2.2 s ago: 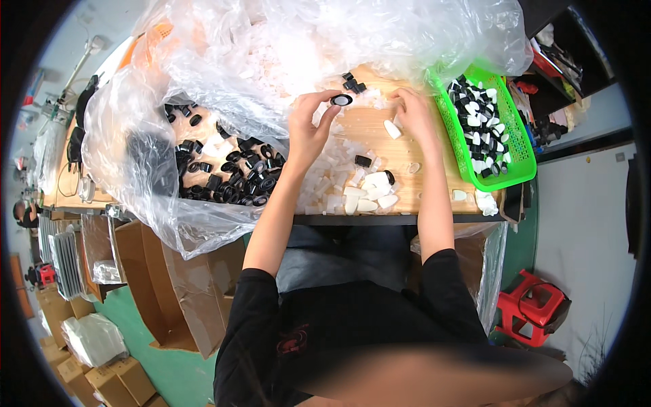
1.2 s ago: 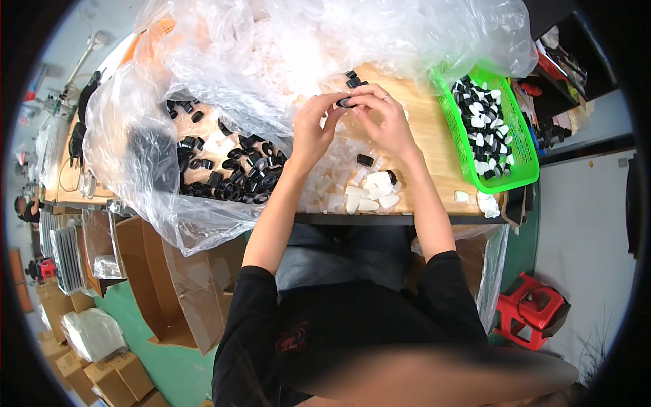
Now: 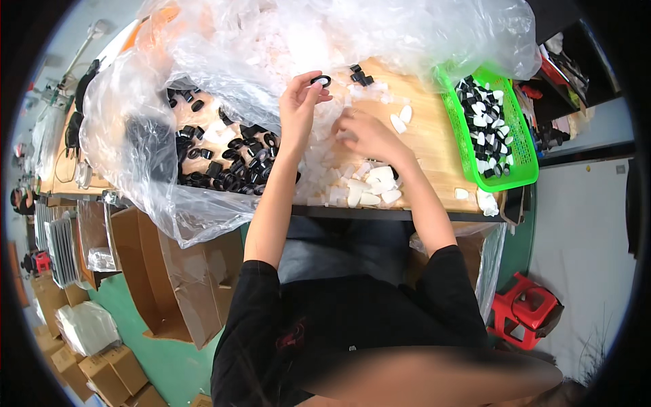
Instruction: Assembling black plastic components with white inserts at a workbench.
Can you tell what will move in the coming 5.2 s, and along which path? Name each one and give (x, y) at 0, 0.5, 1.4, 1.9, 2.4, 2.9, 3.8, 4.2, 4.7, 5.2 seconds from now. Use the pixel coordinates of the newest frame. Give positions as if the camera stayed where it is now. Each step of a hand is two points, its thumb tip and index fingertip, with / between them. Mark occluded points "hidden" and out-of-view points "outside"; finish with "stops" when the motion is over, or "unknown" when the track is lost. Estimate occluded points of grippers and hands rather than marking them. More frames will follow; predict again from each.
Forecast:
black oval ring component: (320, 81) (338, 88) (353, 95) (353, 96) hidden hidden hidden hidden hidden hidden
large clear plastic bag of inserts: (336, 36) (336, 36) (336, 36) (336, 36) (336, 36) (336, 36) (336, 36) (336, 36) (288, 16) (297, 21)
left hand: (320, 84)/(322, 74) (331, 87)/(335, 78) (349, 98)/(352, 91) (348, 99)/(350, 90) (270, 48)/(265, 39) (302, 70)/(292, 60) (400, 135)/(400, 135) (265, 71)/(267, 60) (244, 69)/(220, 66) (266, 59)/(260, 57)
right hand: (341, 142)/(336, 133) (416, 166)/(414, 157) (358, 101)/(356, 90) (364, 102)/(365, 93) (485, 153)/(497, 142) (465, 183)/(466, 176) (419, 156)/(418, 151) (343, 93)/(332, 92) (316, 19)/(323, 19) (275, 34)/(278, 36)

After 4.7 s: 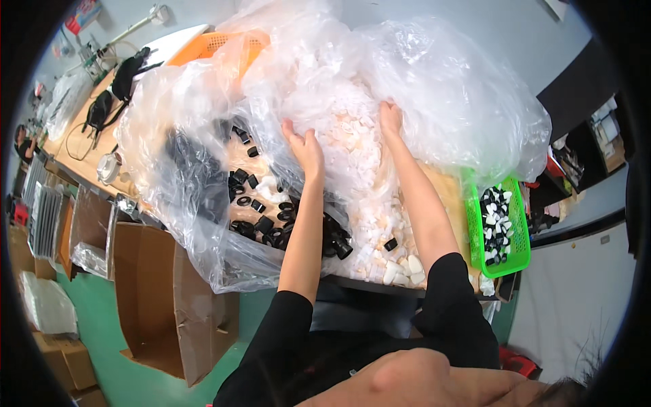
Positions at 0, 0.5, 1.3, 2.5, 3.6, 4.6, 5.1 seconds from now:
black oval ring component: hidden hidden hidden hidden (400, 188) (403, 174) (404, 180)
handful of translucent plastic inserts: hidden hidden (448, 232) (464, 243) stops
large clear plastic bag of inserts: (371, 97) (373, 103) (421, 130) stops
left hand: (311, 130)/(288, 117) (333, 127)/(324, 121) (440, 212)/(446, 208) (327, 208)/(327, 198) (398, 187)/(405, 181) (397, 176)/(401, 167) (397, 181)/(403, 173)
right hand: (378, 99)/(382, 100) (342, 102)/(341, 104) (452, 216)/(446, 213) (412, 188)/(412, 186) (406, 237)/(409, 233) (410, 181)/(415, 178) (408, 183)/(413, 180)

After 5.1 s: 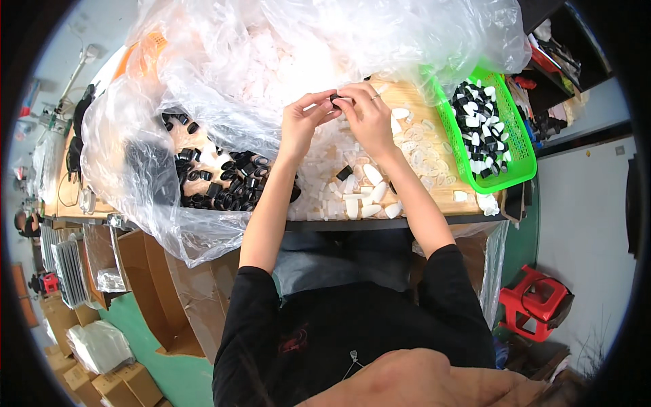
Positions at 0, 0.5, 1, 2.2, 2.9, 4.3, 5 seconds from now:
white tapered plastic piece: (400, 113) (400, 113) (342, 97) (345, 93) (329, 101) hidden hidden
right hand: (338, 102)/(342, 97) (341, 100)/(349, 95) (337, 105)/(341, 91) (342, 103)/(343, 86) (351, 98)/(353, 85) (348, 106)/(344, 105) (358, 98)/(352, 92)

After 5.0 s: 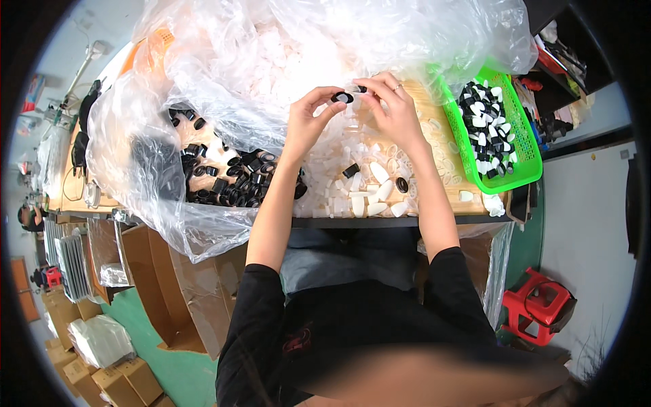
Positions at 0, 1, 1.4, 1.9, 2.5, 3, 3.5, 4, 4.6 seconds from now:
left hand: (344, 106)/(341, 93) (347, 109)/(343, 94) (336, 99)/(329, 85) (338, 102)/(338, 88) (341, 103)/(346, 95) (323, 114)/(321, 111) (263, 158)/(262, 154) (339, 98)/(342, 83) (331, 104)/(334, 90)
right hand: (365, 96)/(359, 89) (356, 106)/(351, 101) (386, 90)/(380, 85) (385, 106)/(389, 104) (350, 104)/(348, 99) (407, 80)/(406, 75) (443, 80)/(444, 75) (381, 100)/(380, 99) (405, 96)/(405, 94)

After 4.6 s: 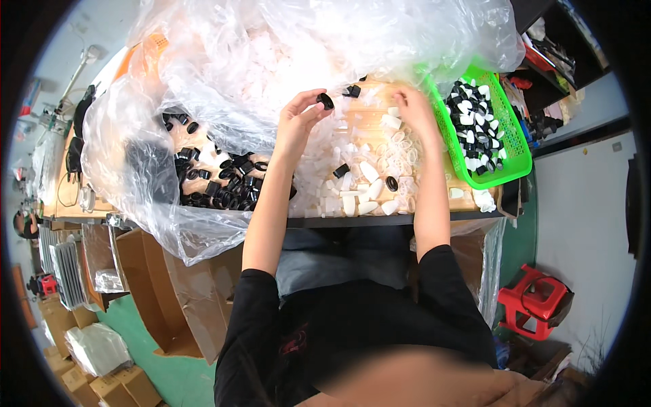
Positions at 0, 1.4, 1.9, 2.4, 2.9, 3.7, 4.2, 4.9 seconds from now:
black oval ring component: (325, 101) (334, 102) (336, 98) (338, 96) (341, 94) (341, 95) (342, 97) (341, 103)
white tapered plastic piece: (391, 122) (340, 99) (326, 101) (328, 101) (332, 98) (331, 100) (332, 104) (366, 115)
left hand: (321, 106)/(324, 92) (328, 108)/(333, 93) (323, 103)/(324, 91) (329, 104)/(329, 105) (319, 102)/(322, 104) (323, 104)/(321, 112) (329, 106)/(331, 109) (338, 112)/(337, 98)
right hand: (394, 97)/(394, 96) (343, 102)/(348, 97) (332, 108)/(347, 89) (341, 103)/(345, 97) (345, 101)/(342, 96) (345, 98)/(341, 96) (347, 102)/(344, 98) (354, 107)/(357, 91)

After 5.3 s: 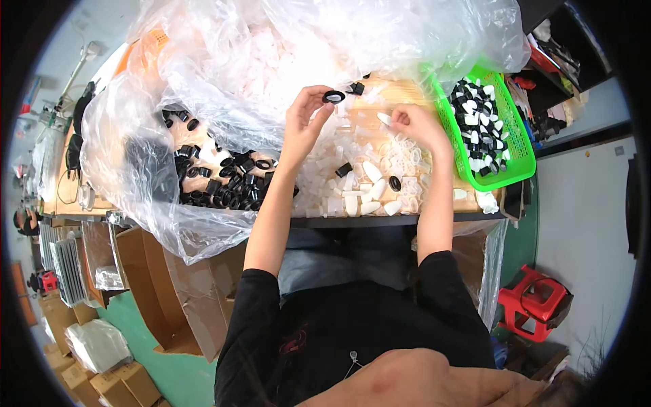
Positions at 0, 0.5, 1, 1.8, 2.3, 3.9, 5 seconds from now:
black oval ring component: (334, 97) (344, 102) (349, 105) (348, 106) (339, 101) (345, 105) (341, 104)
left hand: (335, 107)/(332, 92) (343, 112)/(340, 95) (348, 116)/(345, 98) (347, 116)/(346, 99) (341, 110)/(336, 94) (346, 116)/(344, 101) (340, 109)/(339, 101)
right hand: (393, 125)/(396, 123) (374, 103)/(374, 97) (359, 108)/(362, 103) (363, 111)/(356, 106) (403, 98)/(398, 93) (373, 105)/(370, 99) (343, 106)/(343, 101)

